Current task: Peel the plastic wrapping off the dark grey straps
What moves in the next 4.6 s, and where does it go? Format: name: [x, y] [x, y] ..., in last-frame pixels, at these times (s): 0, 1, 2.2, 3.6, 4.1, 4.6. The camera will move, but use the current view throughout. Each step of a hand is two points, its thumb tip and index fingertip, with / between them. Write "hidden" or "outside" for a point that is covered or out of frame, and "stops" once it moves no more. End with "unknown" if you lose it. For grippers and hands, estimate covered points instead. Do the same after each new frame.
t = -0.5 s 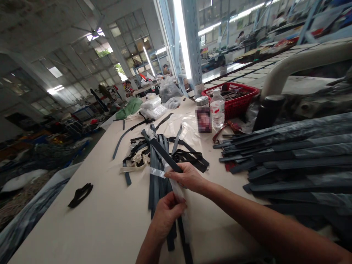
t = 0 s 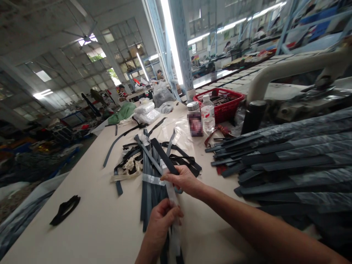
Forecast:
dark grey strap: [172, 169] [177, 164] [161, 196] [152, 205] [165, 222] [173, 228]
clear plastic sleeve: [172, 197] [178, 199] [113, 187] [96, 218] [116, 215] [136, 213]
left hand: [179, 207]/[178, 211] [188, 221]/[191, 219] [125, 184]/[124, 185] [138, 210]/[135, 205] unknown
right hand: [162, 177]/[164, 180] [167, 170]/[168, 174] [162, 201]/[168, 211] [148, 210]/[152, 209] [172, 221]/[182, 225] [178, 233]/[179, 243]

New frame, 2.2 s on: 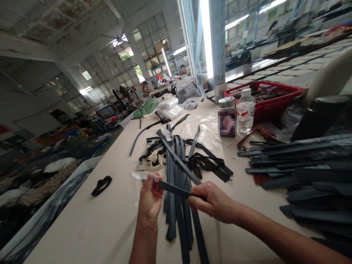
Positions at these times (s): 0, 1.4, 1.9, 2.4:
dark grey strap: [190, 195] [179, 202] [197, 224] [202, 232]
clear plastic sleeve: [143, 177] [129, 201] [146, 203] [163, 205]
left hand: [152, 175]/[152, 176] [164, 203]/[161, 197] unknown
right hand: [192, 201]/[197, 213] [177, 206]/[180, 207] [206, 225]/[216, 234] [209, 239]/[210, 250]

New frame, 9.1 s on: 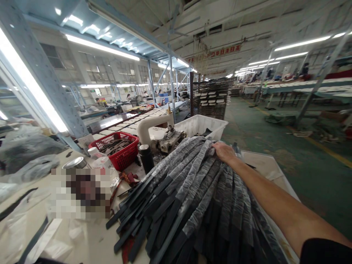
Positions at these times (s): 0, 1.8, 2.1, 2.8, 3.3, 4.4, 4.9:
dark grey strap: [212, 150] [200, 190] [200, 190] hidden hidden hidden hidden
clear plastic sleeve: [205, 158] [198, 194] [198, 194] hidden hidden hidden hidden
clear plastic sleeve: hidden hidden hidden hidden [39, 238] outside outside
right hand: [211, 147]/[212, 145] [202, 189]/[198, 177] [203, 184]/[197, 175] outside outside outside outside

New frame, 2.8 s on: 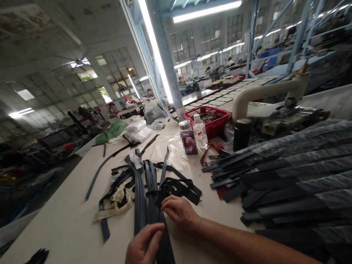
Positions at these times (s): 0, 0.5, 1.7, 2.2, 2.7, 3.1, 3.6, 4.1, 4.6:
clear plastic sleeve: hidden [171, 158] [173, 198] [174, 197] [42, 205] [96, 215] [106, 212] [99, 217] [93, 227]
dark grey strap: hidden hidden hidden hidden hidden [156, 236] [155, 226] [159, 222] [160, 228]
left hand: [161, 232]/[165, 228] [168, 166]/[170, 162] [172, 214]/[174, 223] [170, 211]/[171, 220] outside/[26, 221] [116, 218]/[117, 213] [129, 218]/[129, 213] [121, 218]/[122, 216] [115, 221]/[116, 217]
right hand: [164, 208]/[160, 212] [167, 209]/[161, 211] [165, 203]/[167, 208] [166, 206]/[167, 214] [165, 233]/[158, 237] [151, 230]/[154, 232] [159, 229]/[156, 231] [161, 223]/[170, 233] [163, 230]/[174, 235]

